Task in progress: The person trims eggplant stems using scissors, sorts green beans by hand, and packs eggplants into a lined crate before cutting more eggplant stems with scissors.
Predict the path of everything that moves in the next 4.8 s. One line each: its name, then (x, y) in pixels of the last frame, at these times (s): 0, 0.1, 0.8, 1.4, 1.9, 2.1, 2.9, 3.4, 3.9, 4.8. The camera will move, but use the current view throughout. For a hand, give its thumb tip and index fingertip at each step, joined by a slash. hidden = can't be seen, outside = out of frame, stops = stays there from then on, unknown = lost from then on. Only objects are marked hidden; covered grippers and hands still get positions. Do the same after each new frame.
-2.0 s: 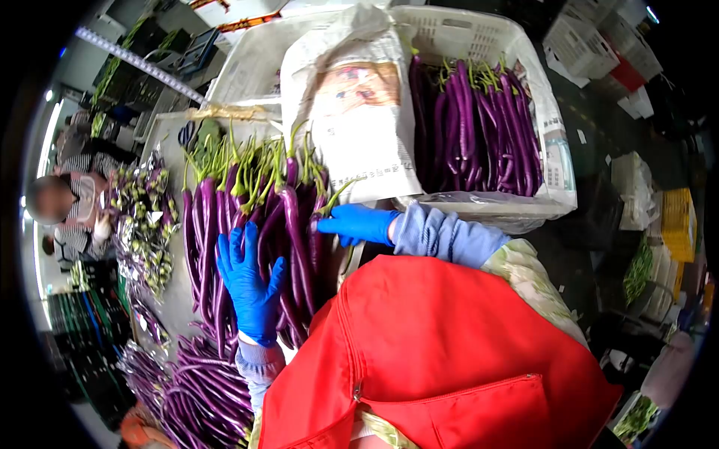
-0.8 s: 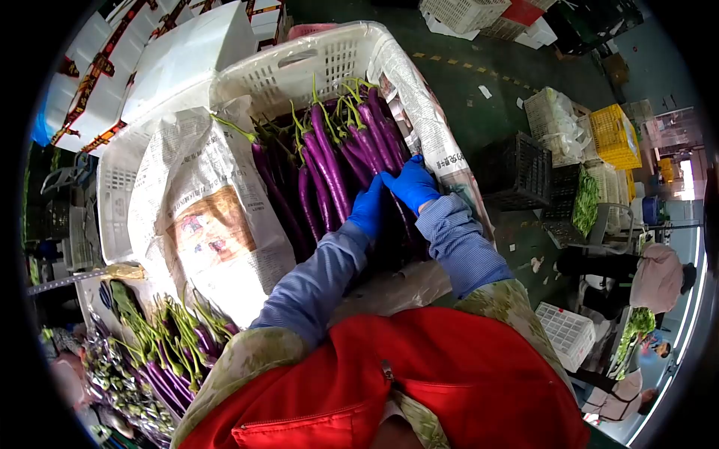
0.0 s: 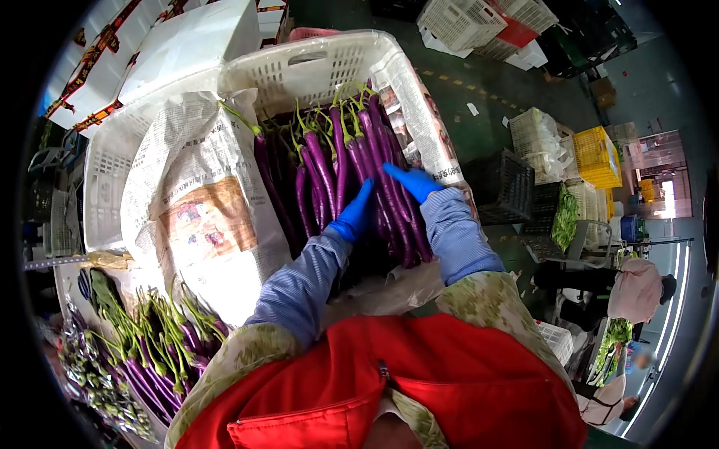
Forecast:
bunch of long purple eggplants: (382, 180) (384, 180) (378, 187) (400, 174) (461, 251) (372, 445) (200, 399) (212, 398) (208, 401) (201, 390)
left hand: (370, 180)/(383, 189) (376, 185)/(384, 189) (369, 186)/(386, 190) (398, 207)/(406, 188) (428, 417)/(450, 317) outside (178, 448)/(169, 429) outside/(201, 445) outside outside/(214, 442)
right hand: (386, 170)/(407, 173) (384, 174)/(409, 171) (394, 176)/(381, 173) (438, 205)/(422, 168) (508, 325)/(475, 269) outside/(410, 438) outside (228, 409)/(232, 422) outside/(244, 447) (292, 291)/(279, 271)

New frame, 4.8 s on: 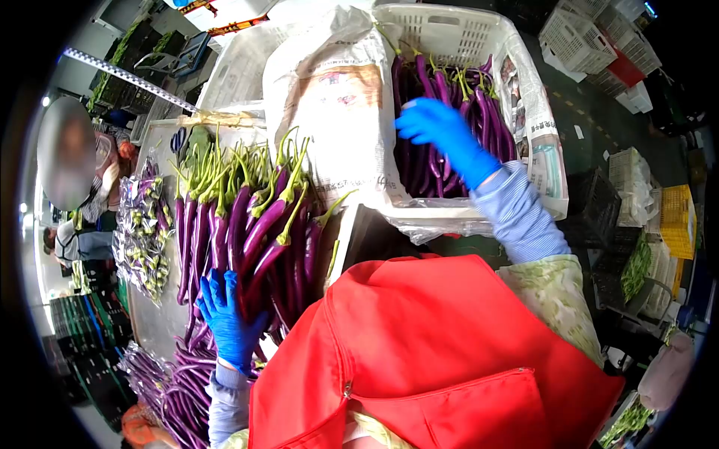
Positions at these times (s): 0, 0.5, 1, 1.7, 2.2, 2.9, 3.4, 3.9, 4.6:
bunch of long purple eggplants: (429, 140) (429, 140) (425, 128) (430, 129) (472, 83) outside (175, 239) (220, 255) (242, 250)
single curved purple eggplant: hidden hidden hidden hidden hidden hidden (381, 210) (381, 210) (396, 135)
left hand: (262, 313)/(229, 271) (440, 137)/(419, 110) (443, 129)/(409, 121) (446, 121)/(404, 117) (498, 80)/(438, 62) (546, 199)/outside (153, 366)/(109, 284) (184, 305)/(172, 256) (182, 288)/(157, 255)
right hand: (411, 115)/(402, 109) (454, 124)/(468, 139) (453, 117)/(455, 141) (455, 112)/(444, 124) (500, 80)/(490, 68) (457, 129)/(425, 39) (170, 354)/(157, 326) (207, 315)/(216, 320) (416, 136)/(399, 111)

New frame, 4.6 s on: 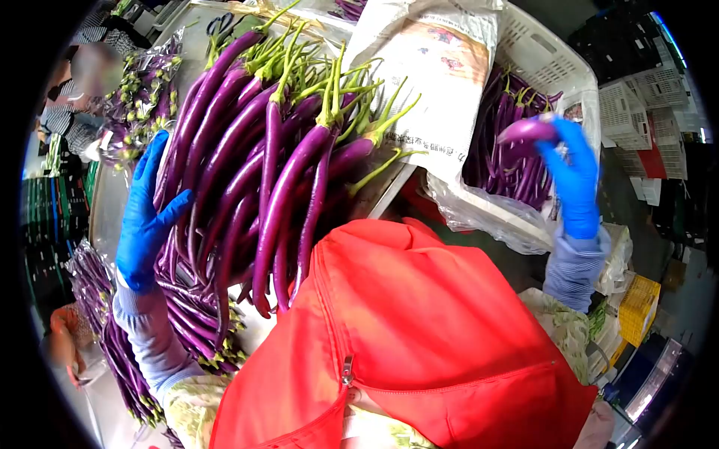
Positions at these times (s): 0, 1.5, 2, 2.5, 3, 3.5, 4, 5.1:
crumpled newspaper sheet: (425, 76) (454, 58) (507, 118) (490, 124) stops
red-handled scissors: hidden (360, 61) (360, 61) (361, 63) (357, 30) outside (254, 230) (297, 104)
pair of long purple eggplants: hidden hidden hidden hidden (177, 146) (177, 146) (177, 146) (185, 128)
left hand: (184, 196)/(164, 140) (192, 166)/(157, 141) (192, 164)/(161, 139) (194, 170)/(159, 144) (183, 175)/(151, 151) (187, 224)/(131, 135) (291, 214)/(256, 162) (188, 116)/(190, 114)
right hand: (540, 142)/(544, 116) (509, 13)/(505, 9) (524, 138)/(517, 105) (376, 71)/(381, 64) (395, 41)/(397, 37) (381, 37)/(384, 48) (300, 223)/(242, 167) (323, 151)/(290, 155)

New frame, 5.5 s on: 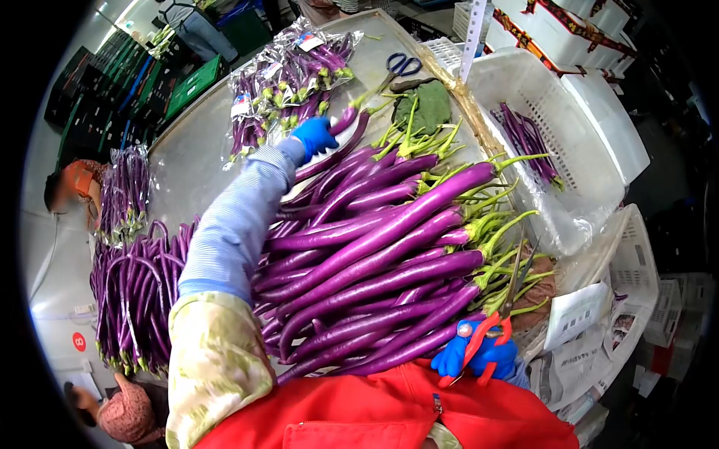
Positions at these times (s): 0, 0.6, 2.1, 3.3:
red-handled scissors: (502, 314) (508, 327) (487, 358) (494, 349)
pair of long purple eggplants: (318, 146) (320, 154) (352, 338) (366, 321)
left hand: (337, 146)/(332, 138) (339, 164)/(336, 156) (392, 393)/(400, 364) (395, 360)/(394, 330)
right hand: (486, 359)/(452, 339) (488, 353)/(453, 335) (463, 378)/(457, 352) (480, 367)/(475, 349)

